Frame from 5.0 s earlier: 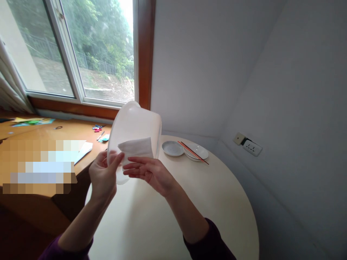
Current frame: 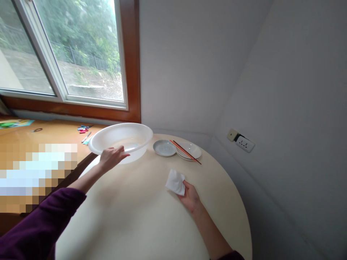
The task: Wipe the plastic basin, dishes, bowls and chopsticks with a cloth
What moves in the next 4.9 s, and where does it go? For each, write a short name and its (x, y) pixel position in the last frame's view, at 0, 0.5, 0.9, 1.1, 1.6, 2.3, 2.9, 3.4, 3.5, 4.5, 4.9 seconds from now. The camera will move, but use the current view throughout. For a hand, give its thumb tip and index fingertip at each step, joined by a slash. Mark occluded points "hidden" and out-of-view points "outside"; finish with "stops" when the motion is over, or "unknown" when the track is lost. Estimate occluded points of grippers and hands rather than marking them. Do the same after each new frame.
white wiping cloth: (176, 182) (176, 183) (176, 183) (176, 182) (179, 181) (178, 182) (178, 182) (183, 181) (188, 177) (150, 189) (160, 211)
blue-gray plate: (165, 148) (165, 148) (165, 148) (165, 148) (165, 148) (165, 148) (163, 150) (158, 172) (159, 182) (161, 195) (160, 195)
left hand: (129, 154)/(122, 153) (128, 157)/(123, 155) (127, 158)/(124, 146) (127, 158)/(126, 147) (140, 199)/(143, 189) (153, 170)/(153, 161) (160, 160)/(158, 158) (143, 175)/(145, 177) (141, 180)/(143, 181) (145, 180)/(151, 183) (146, 181)/(152, 183)
right hand: (180, 180)/(177, 176) (180, 180)/(178, 176) (181, 180)/(177, 176) (181, 179)/(178, 176) (188, 177)/(181, 175) (180, 180)/(181, 177) (179, 181)/(180, 177) (186, 178)/(187, 175) (190, 176)/(189, 174) (151, 199)/(143, 200) (164, 222)/(158, 227)

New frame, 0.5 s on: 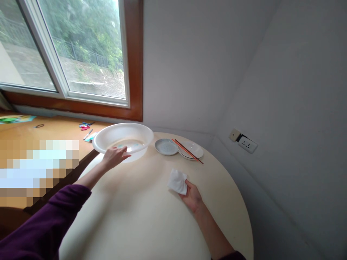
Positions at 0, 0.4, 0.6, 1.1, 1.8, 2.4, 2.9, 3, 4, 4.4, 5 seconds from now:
white wiping cloth: (178, 182) (178, 182) (178, 181) (181, 180) (179, 181) (180, 181) (185, 180) (190, 176) (152, 187) (162, 209) (172, 182)
blue-gray plate: (166, 147) (166, 147) (166, 147) (166, 147) (166, 147) (165, 149) (160, 171) (161, 181) (163, 194) stops
left hand: (130, 155)/(125, 153) (129, 156)/(126, 144) (129, 156)/(128, 145) (142, 198)/(144, 187) (155, 168)/(155, 159) (161, 158)/(159, 156) (145, 174)/(146, 175) (142, 178)/(145, 179) (147, 179)/(153, 182) stops
right hand: (182, 179)/(179, 175) (182, 179)/(179, 175) (182, 178)/(180, 175) (190, 176)/(183, 174) (182, 179)/(182, 176) (181, 180)/(181, 177) (187, 177)/(189, 175) (192, 176)/(191, 173) (152, 198)/(145, 199) (166, 221)/(160, 225) (163, 187)/(161, 189)

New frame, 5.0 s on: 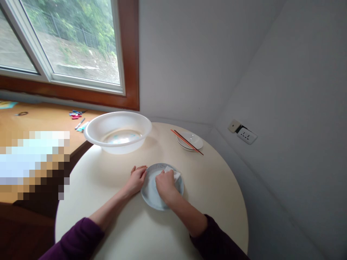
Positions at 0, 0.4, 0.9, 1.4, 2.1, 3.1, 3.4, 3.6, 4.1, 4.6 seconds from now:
white wiping cloth: (172, 173) (150, 181) (163, 202) (167, 187) (160, 197) (157, 188) (163, 191) (165, 188) (163, 189) (152, 192)
blue-gray plate: (162, 186) (163, 184) (162, 186) (162, 186) (161, 186) (160, 176) (159, 178) (160, 176) (158, 177) (161, 179)
left hand: (147, 171)/(153, 175) (145, 171)/(150, 176) (147, 170)/(151, 175) (147, 170)/(153, 172) (147, 169)/(152, 171) (143, 176)/(143, 167) (140, 175)/(147, 166) stops
right hand: (162, 178)/(160, 180) (151, 189)/(145, 184) (165, 217)/(158, 207) (166, 196)/(164, 183) (160, 208)/(153, 208) (158, 197)/(157, 196) (167, 195)/(166, 194) (169, 193)/(168, 191) (169, 193)/(168, 192) (155, 201)/(159, 200)

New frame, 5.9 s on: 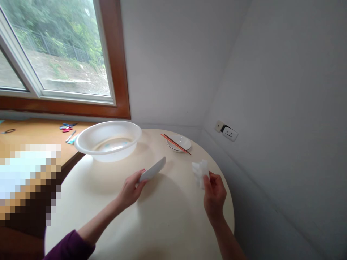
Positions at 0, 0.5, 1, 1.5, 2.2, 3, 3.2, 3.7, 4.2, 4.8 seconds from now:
white wiping cloth: (200, 173) (136, 170) (157, 176) (151, 163) (154, 173) (176, 180) (176, 181) (176, 181) (178, 184) (180, 185)
blue-gray plate: (153, 170) (153, 176) (144, 174) (142, 178) (145, 175) (154, 157) (153, 156) (153, 148) stops
bunch of red and brown chopsticks: (176, 144) (176, 144) (176, 144) (176, 144) (176, 144) (176, 144) (176, 144) (176, 144) (178, 144) (180, 131)
left hand: (146, 179)/(147, 180) (143, 175)/(143, 176) (126, 168)/(130, 165) (129, 170)/(133, 169) (136, 168)/(138, 168) (158, 169)/(161, 167) (157, 167)/(160, 167) (155, 158)/(155, 160) (168, 142)/(174, 138) (176, 135)/(177, 136)
right hand: (205, 176)/(204, 179) (147, 179)/(135, 172) (164, 188)/(158, 176) (157, 177)/(147, 164) (162, 186)/(152, 173) (183, 182)/(176, 175) (183, 182)/(176, 176) (183, 182)/(175, 178) (185, 182)/(178, 184) (186, 182)/(179, 185)

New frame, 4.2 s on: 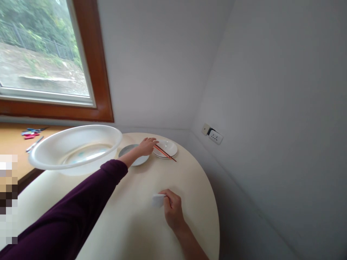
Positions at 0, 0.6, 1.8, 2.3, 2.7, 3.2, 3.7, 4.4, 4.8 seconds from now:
white wiping cloth: (158, 199) (160, 200) (158, 203) (177, 189) (172, 190) (173, 188) (176, 188) (174, 187) (177, 186)
bunch of red and brown chopsticks: (162, 150) (163, 136) (132, 148) (125, 210) (125, 216) (125, 223) (127, 221) stops
plain white shallow bowl: (165, 148) (165, 148) (165, 148) (165, 148) (165, 148) (165, 148) (165, 149) (162, 156) (164, 154)
white dish with floral pattern: hidden hidden hidden hidden hidden hidden (165, 156) (163, 166) (163, 161)
left hand: (152, 148)/(158, 143) (159, 140)/(162, 141) (135, 151)/(135, 148) (121, 214)/(129, 210) (116, 227)/(132, 212) (126, 224)/(136, 214) (162, 158)/(165, 155) (162, 167)/(161, 168) (161, 158)/(159, 163)
right hand: (166, 196)/(158, 199) (167, 196)/(159, 199) (165, 197)/(158, 201) (185, 188)/(179, 187) (180, 189)/(175, 188) (180, 188)/(175, 185) (181, 187)/(178, 184) (182, 186)/(178, 185) (182, 186)/(181, 183)

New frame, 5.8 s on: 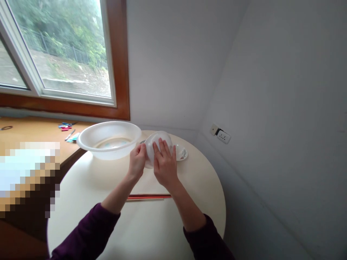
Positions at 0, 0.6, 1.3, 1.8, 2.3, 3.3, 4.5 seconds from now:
white wiping cloth: (159, 143) (142, 142) (155, 154) (163, 144) (154, 151) (135, 181) (139, 165)
plain white shallow bowl: (158, 148) (149, 151) (153, 168) (152, 168) (145, 167) (142, 168) (143, 170)
left hand: (146, 144)/(146, 151) (135, 147)/(135, 158) (129, 159)/(128, 170) (145, 167)/(148, 166) (134, 165)/(135, 160) (130, 163)/(133, 161) (130, 162)/(134, 159)
right hand: (157, 156)/(153, 142) (143, 154)/(143, 138) (167, 155)/(151, 152) (168, 150)/(160, 149) (161, 158)/(159, 149) (137, 182)/(137, 182) (144, 175)/(137, 168)

